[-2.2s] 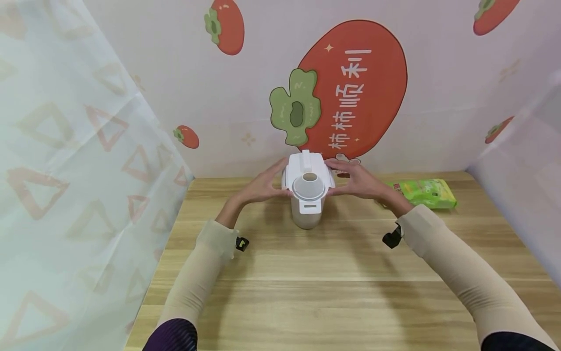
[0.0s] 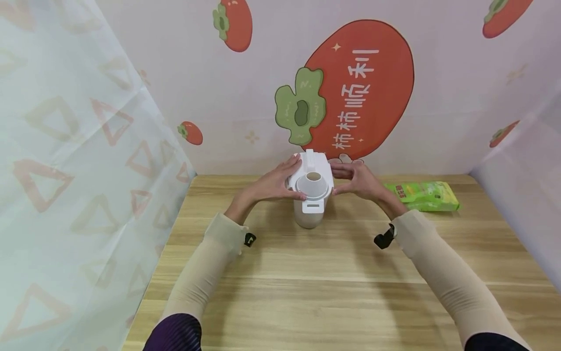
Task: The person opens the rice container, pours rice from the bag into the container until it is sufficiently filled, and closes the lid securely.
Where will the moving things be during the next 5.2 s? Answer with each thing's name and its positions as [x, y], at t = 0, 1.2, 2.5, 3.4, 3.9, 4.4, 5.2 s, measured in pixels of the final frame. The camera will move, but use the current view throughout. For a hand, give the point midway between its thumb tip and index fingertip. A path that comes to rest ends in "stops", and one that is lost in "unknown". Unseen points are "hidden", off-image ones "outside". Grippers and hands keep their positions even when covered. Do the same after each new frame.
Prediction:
right hand: [329, 178] [328, 178] [329, 182] [329, 181] [317, 186] [314, 184] [323, 181]

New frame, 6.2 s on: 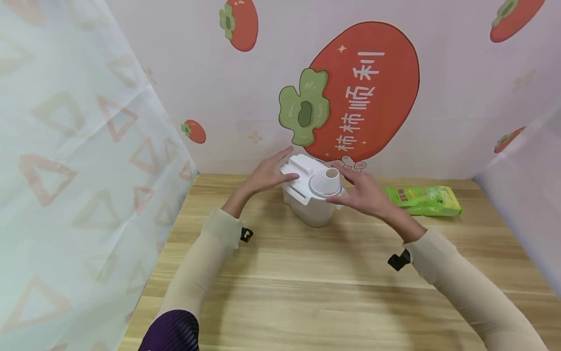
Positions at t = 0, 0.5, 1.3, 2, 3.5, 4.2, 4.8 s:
left hand: [296, 161] [301, 166] [293, 173] [293, 176] [299, 176] stops
right hand: [328, 184] [327, 184] [329, 177] [330, 174] [344, 180] stops

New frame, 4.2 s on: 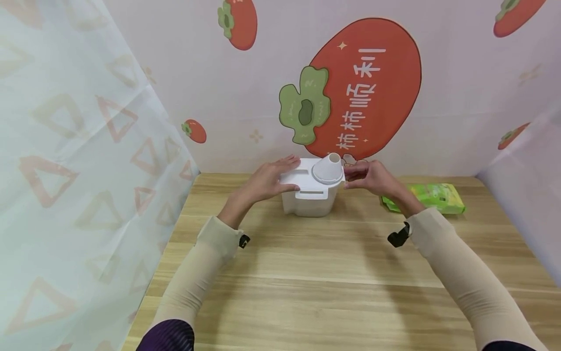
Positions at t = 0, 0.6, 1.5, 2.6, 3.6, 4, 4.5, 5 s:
left hand: [300, 175] [300, 176] [299, 176] [289, 159] [289, 170] [291, 177] [288, 167] [299, 163]
right hand: [344, 179] [343, 180] [343, 179] [338, 169] [332, 168] stops

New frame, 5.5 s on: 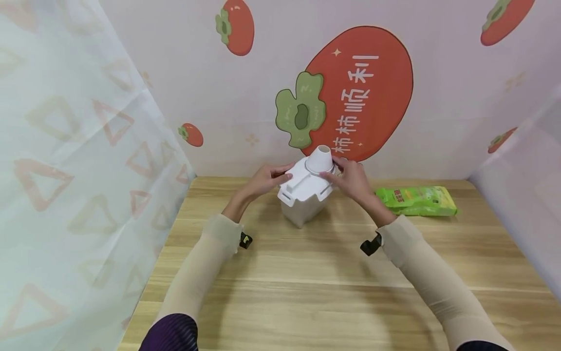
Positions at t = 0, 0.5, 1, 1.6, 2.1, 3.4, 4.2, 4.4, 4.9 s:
left hand: [294, 170] [294, 179] [297, 183] [297, 174] [298, 175] stops
right hand: [325, 164] [321, 161] [319, 160] [324, 164] [331, 176] [331, 183] stops

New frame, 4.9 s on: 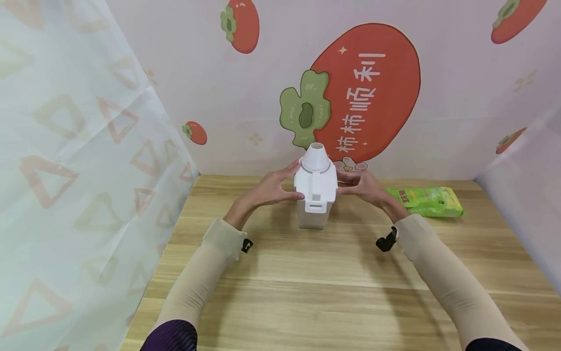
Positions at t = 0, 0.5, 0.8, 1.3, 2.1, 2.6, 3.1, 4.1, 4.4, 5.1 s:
left hand: [302, 179] [302, 179] [302, 179] [302, 180] [302, 179] [302, 179] [301, 177] [309, 162] [308, 162] [300, 166]
right hand: [335, 181] [336, 181] [335, 181] [334, 182] [336, 182] [335, 183] [342, 174] [318, 185] stops

